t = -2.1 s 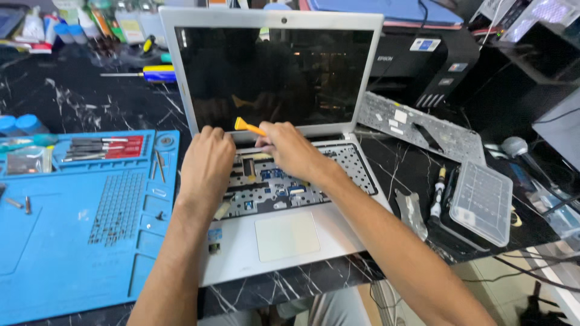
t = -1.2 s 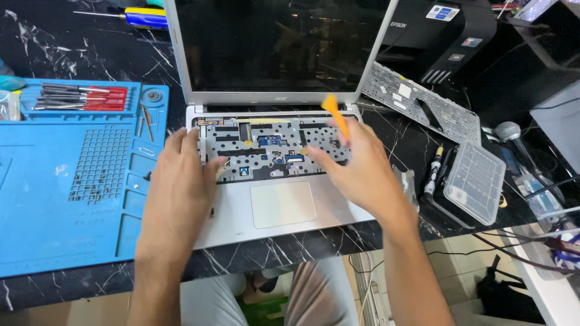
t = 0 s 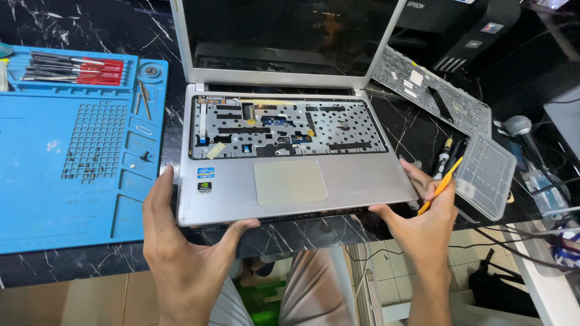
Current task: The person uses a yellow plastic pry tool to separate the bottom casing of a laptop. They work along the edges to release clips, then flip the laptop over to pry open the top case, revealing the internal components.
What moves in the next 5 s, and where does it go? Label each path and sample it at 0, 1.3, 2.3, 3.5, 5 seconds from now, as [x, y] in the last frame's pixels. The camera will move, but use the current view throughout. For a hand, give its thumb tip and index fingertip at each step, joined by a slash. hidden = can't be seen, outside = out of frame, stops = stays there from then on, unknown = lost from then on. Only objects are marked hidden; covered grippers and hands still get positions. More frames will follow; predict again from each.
silver Acer laptop: [285, 118] [291, 111] [291, 113] [288, 105] [321, 190]
yellow plastic pry tool: [441, 186] [440, 171] [444, 172] [397, 84] [538, 152]
left hand: [254, 221]/[166, 174] [228, 189]/[192, 155] [234, 204]/[162, 160] [197, 82]/[162, 65] [156, 220]/[103, 106]
right hand: [372, 206]/[425, 200] [397, 170]/[421, 165] [385, 183]/[423, 179] [366, 107]/[389, 106] [550, 158]/[501, 172]

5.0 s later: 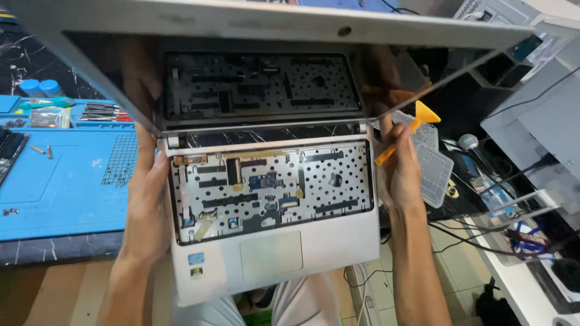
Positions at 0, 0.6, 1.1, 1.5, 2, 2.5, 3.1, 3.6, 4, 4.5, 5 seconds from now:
silver Acer laptop: [270, 158] [299, 304] [295, 316] [291, 320] outside outside outside outside outside outside outside
yellow plastic pry tool: [408, 131] [427, 246] [406, 260] [390, 244] [394, 252] [392, 266] [377, 257] [422, 249] [398, 252] [396, 233] [253, 279]
left hand: [170, 157]/[145, 105] [186, 279]/[153, 249] outside/[179, 266] [183, 296]/[212, 274] outside/[208, 279] outside/[210, 279] outside/[208, 285] outside/[209, 299] outside/[203, 309] [216, 325]/outside outside
right hand: [413, 133]/[393, 148] [426, 270]/[392, 239] [402, 264]/[380, 241] [393, 257]/[387, 274] [383, 279]/[388, 278] [374, 301]/[385, 287] [378, 284]/[347, 257] [427, 269]/[408, 279] [406, 279]/[386, 286] [395, 242]/[396, 267] [242, 295]/[241, 303]

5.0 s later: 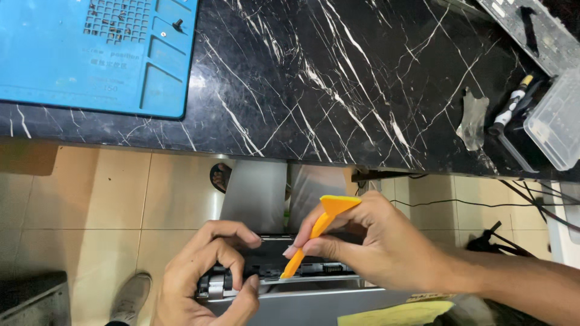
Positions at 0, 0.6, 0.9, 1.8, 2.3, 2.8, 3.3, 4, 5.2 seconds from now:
silver Acer laptop: [313, 301] [301, 288] [300, 287] [300, 283] [270, 291] [304, 281] [304, 287] [316, 280] [316, 277]
yellow plastic pry tool: [317, 231] [312, 220] [310, 214] [298, 226] [300, 299] [296, 226] [304, 259] [327, 225] [322, 212]
left hand: [255, 282]/[239, 295] [254, 263]/[239, 274] [255, 259]/[240, 268] [254, 252]/[243, 260] [254, 249]/[240, 259] [270, 254]/[245, 267] [267, 253]/[247, 265] [265, 259]/[243, 273] [260, 253]/[237, 266]
right hand: [301, 251]/[296, 257] [299, 239]/[296, 241] [300, 232]/[296, 231] [286, 244]/[281, 242] [282, 279]/[288, 275] [286, 243]/[282, 250] [305, 254]/[294, 267] [310, 246]/[304, 252] [305, 226]/[306, 232]

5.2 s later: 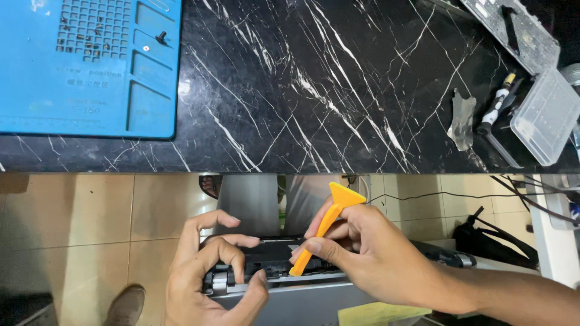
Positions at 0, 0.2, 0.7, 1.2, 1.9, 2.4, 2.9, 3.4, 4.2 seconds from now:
silver Acer laptop: [322, 294] [319, 299] [313, 314] [296, 319] [314, 309] [319, 302] [322, 295] [322, 296] [314, 288]
yellow plastic pry tool: [324, 226] [325, 229] [326, 270] [320, 302] [337, 278] [345, 254] [359, 272] [349, 260] [365, 280]
left hand: [263, 274]/[241, 290] [261, 275]/[241, 291] [263, 282]/[244, 297] [259, 271]/[240, 286] [260, 273]/[243, 288] [252, 278]/[241, 292] [249, 294]/[244, 309] [250, 299]/[247, 315] [207, 305]/[234, 269]
right hand: [307, 243]/[308, 247] [308, 248]/[311, 257] [312, 286]/[308, 285] [329, 281]/[305, 288] [322, 286]/[313, 285] [321, 273]/[326, 272] [333, 281]/[332, 282] [328, 278]/[328, 274] [340, 288]/[339, 284]

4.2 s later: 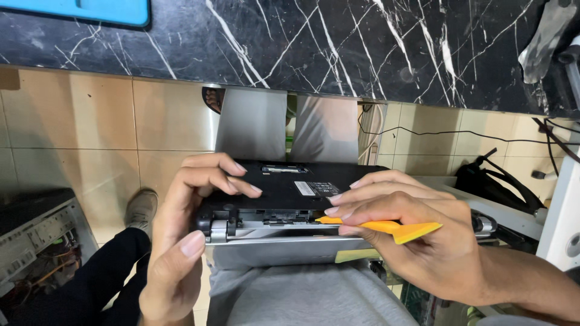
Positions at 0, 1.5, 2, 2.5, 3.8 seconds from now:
yellow plastic pry tool: [381, 226] [368, 217] [360, 201] [358, 198] [399, 207]
left hand: [197, 242]/[232, 200] [209, 237]/[242, 236] [213, 236]/[242, 239] [216, 239]/[242, 244] [239, 247]/[240, 250]
right hand: [350, 231]/[349, 227] [337, 226]/[340, 224] [336, 217]/[338, 215] [334, 216]/[335, 213] [366, 227]/[360, 221]

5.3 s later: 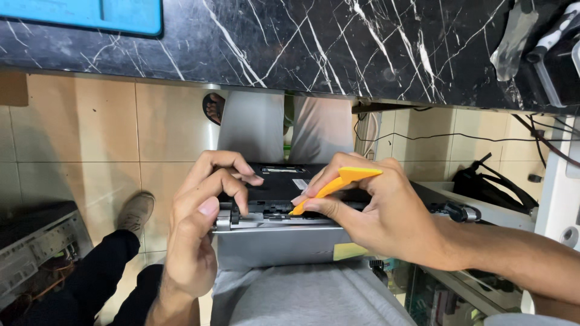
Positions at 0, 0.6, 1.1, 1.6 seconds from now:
silver Acer laptop: [322, 228] [304, 244] [263, 250] [297, 245]
yellow plastic pry tool: [331, 187] [331, 242] [293, 256] [298, 194]
left hand: [208, 210]/[246, 223] [209, 204]/[245, 223] [206, 202]/[241, 218] [205, 198]/[242, 217]
right hand: [307, 208]/[312, 206] [301, 245]/[300, 236] [282, 241]/[272, 236] [272, 213]/[265, 211]

